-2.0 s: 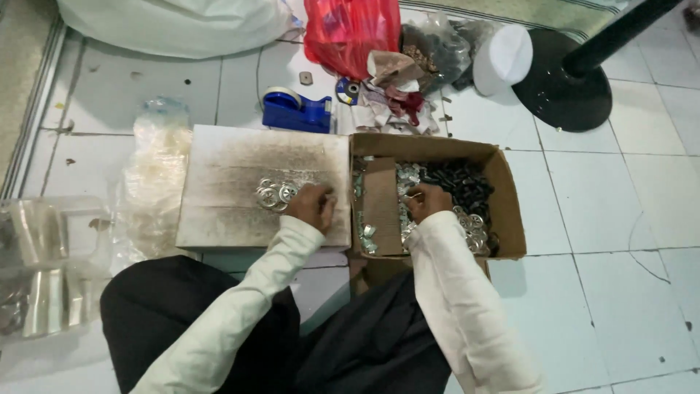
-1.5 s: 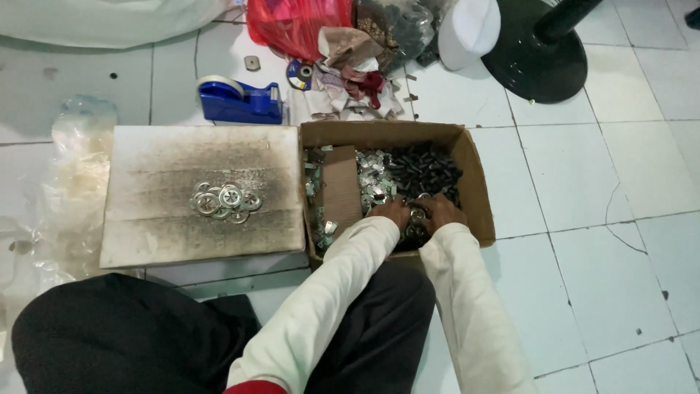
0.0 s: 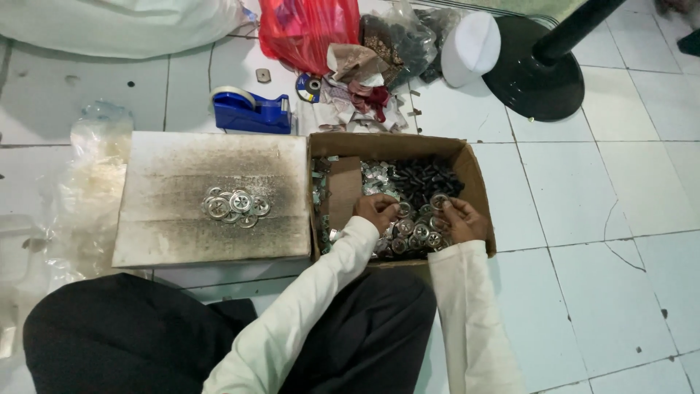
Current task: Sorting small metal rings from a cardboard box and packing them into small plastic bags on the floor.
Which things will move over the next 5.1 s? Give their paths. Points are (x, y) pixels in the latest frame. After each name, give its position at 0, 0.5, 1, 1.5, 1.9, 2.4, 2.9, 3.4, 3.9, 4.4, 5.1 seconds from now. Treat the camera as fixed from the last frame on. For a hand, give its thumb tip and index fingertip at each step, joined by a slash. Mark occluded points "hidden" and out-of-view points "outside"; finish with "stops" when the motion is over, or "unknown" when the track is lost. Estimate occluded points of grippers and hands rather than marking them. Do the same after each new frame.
silver metal ring: (440, 202) (347, 209) hidden hidden hidden hidden hidden hidden hidden hidden hidden
silver metal ring: (402, 209) (301, 211) hidden hidden hidden hidden hidden hidden hidden hidden hidden
silver metal ring: hidden hidden hidden hidden hidden (432, 227) (441, 213) (394, 190) (261, 206) hidden hidden
silver metal ring: hidden hidden hidden hidden hidden hidden (413, 213) (357, 198) (235, 203) hidden hidden
left hand: (395, 205)/(396, 202) (290, 213)/(290, 211) (214, 204)/(199, 194) (386, 221)/(387, 217) (404, 225)/(404, 224) (410, 227)/(411, 222) (409, 213)/(409, 208) (348, 201)/(346, 196) (224, 205)/(223, 199) (342, 214)/(345, 208) (407, 226)/(410, 222)
right hand: (443, 202)/(446, 201) (355, 208)/(360, 201) (284, 210)/(292, 201) (429, 221)/(430, 211) (424, 237)/(426, 225) (432, 234)/(434, 224) (443, 212)/(447, 209) (400, 195)/(405, 192) (265, 211)/(273, 203) (398, 208)/(396, 197) (443, 234)/(441, 227)

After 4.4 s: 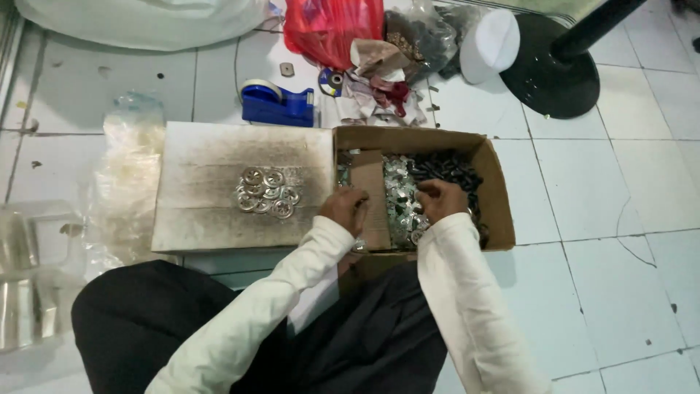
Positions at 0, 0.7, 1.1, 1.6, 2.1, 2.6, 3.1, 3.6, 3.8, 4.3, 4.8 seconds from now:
small clear plastic bag: hidden hidden hidden hidden hidden hidden hidden hidden hidden (138, 210) (51, 231)
silver metal ring: hidden hidden (458, 210) (463, 196) (339, 202) hidden hidden hidden hidden hidden hidden
silver metal ring: hidden hidden hidden (413, 208) (285, 210) hidden hidden hidden hidden hidden hidden
left hand: (365, 203)/(367, 198) (424, 217)/(427, 214) (434, 211)/(434, 207) (410, 208)/(409, 202) (277, 208)/(278, 204) (247, 211)/(240, 204) (251, 217)/(248, 217) (158, 207)/(148, 204) (144, 217)/(137, 221) (144, 217)/(137, 216) (104, 205)/(104, 184)
right hand: (419, 198)/(418, 187) (460, 225)/(458, 218) (459, 212)/(465, 204) (464, 199)/(472, 193) (342, 200)/(346, 192) (310, 215)/(318, 204) (311, 222)/(315, 212) (204, 202)/(204, 186) (159, 223)/(159, 198) (163, 212)/(163, 205) (132, 182)/(128, 150)

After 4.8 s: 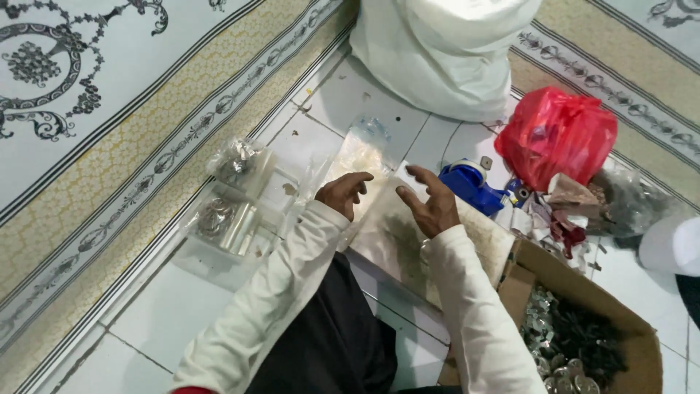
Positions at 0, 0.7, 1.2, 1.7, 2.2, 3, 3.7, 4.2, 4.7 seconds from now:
small clear plastic bag: (317, 186) (411, 251) (422, 257) (427, 257) (418, 257) (397, 235) stops
left hand: (356, 189)/(370, 177) (435, 243)/(415, 239) (406, 243)/(410, 244) (418, 250)/(417, 247) (422, 250)/(421, 250) (434, 248)/(433, 250) (427, 247)/(425, 250) (431, 250)/(430, 252) (427, 250)/(424, 252)
right hand: (398, 190)/(408, 168) (425, 248)/(433, 243) (432, 266)/(440, 261) (431, 268)/(445, 259) (440, 269)/(440, 262) (461, 271)/(471, 260) (447, 292)/(463, 256) (453, 287)/(469, 271) (465, 284)/(467, 270)

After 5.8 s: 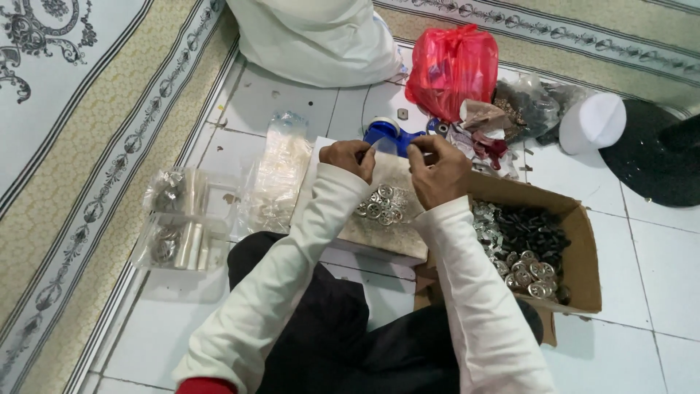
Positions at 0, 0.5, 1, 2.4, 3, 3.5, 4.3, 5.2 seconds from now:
small clear plastic bag: (388, 166) (375, 170) (375, 171) (371, 172) stops
small stack of metal rings: hidden hidden hidden hidden hidden (390, 199) (408, 188) hidden
left hand: (374, 148)/(374, 150) (371, 159)/(371, 158) (367, 162)/(367, 160) (365, 157)/(365, 155) (357, 156)/(356, 155) (358, 159)/(357, 158) stops
right hand: (411, 144)/(411, 138) (387, 217)/(399, 211) (407, 213)/(410, 205) (377, 156)/(379, 142) (385, 209)/(385, 185) (389, 211)/(386, 191) (403, 187)/(408, 180) (387, 198)/(394, 187)

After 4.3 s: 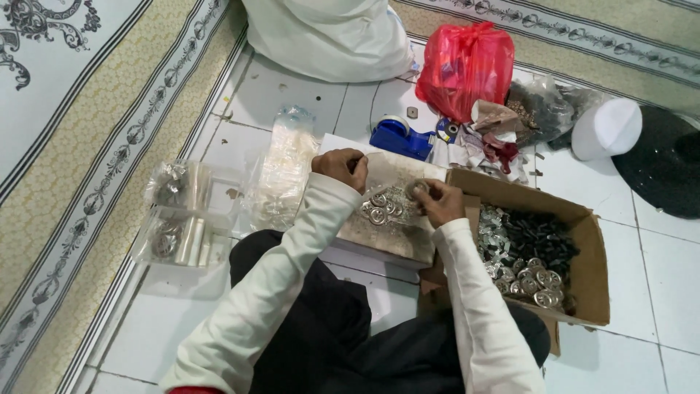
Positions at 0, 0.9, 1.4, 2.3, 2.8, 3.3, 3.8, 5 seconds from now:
small stack of metal rings: hidden hidden hidden hidden (397, 207) (400, 209) (419, 167) hidden
right hand: (412, 190)/(417, 182) (394, 200)/(402, 188) (401, 214)/(407, 198) (391, 221)/(388, 204) (397, 215)/(397, 194) (396, 214)/(407, 201) (420, 169)/(423, 159) (378, 212)/(385, 199)

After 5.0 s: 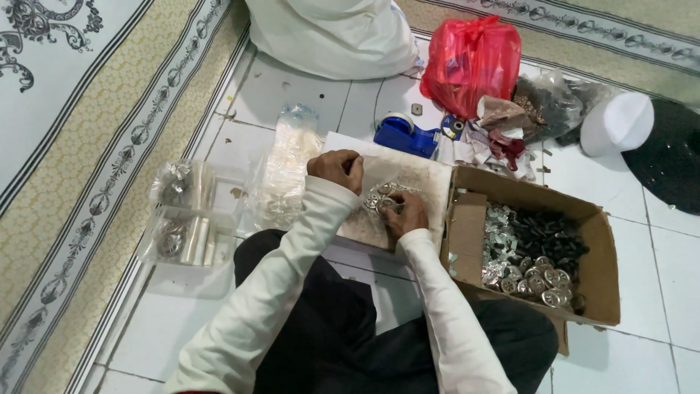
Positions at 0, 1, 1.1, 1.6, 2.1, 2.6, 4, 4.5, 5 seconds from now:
small clear plastic bag: (377, 173) (381, 175) (382, 175) (371, 180) (385, 172) (371, 178) (372, 180) (377, 180) (367, 186)
small stack of metal rings: (388, 205) (410, 206) (420, 189) (372, 174) hidden hidden hidden hidden hidden
silver metal ring: hidden hidden hidden hidden (372, 202) hidden (378, 204) (406, 177) hidden
right hand: (383, 210)/(389, 197) (405, 203)/(408, 191) (419, 187)/(428, 173) (374, 178)/(380, 168) (422, 154)/(419, 142) (370, 204)/(369, 190) (379, 211)/(375, 193) (411, 181)/(419, 172) (374, 178)/(368, 171)

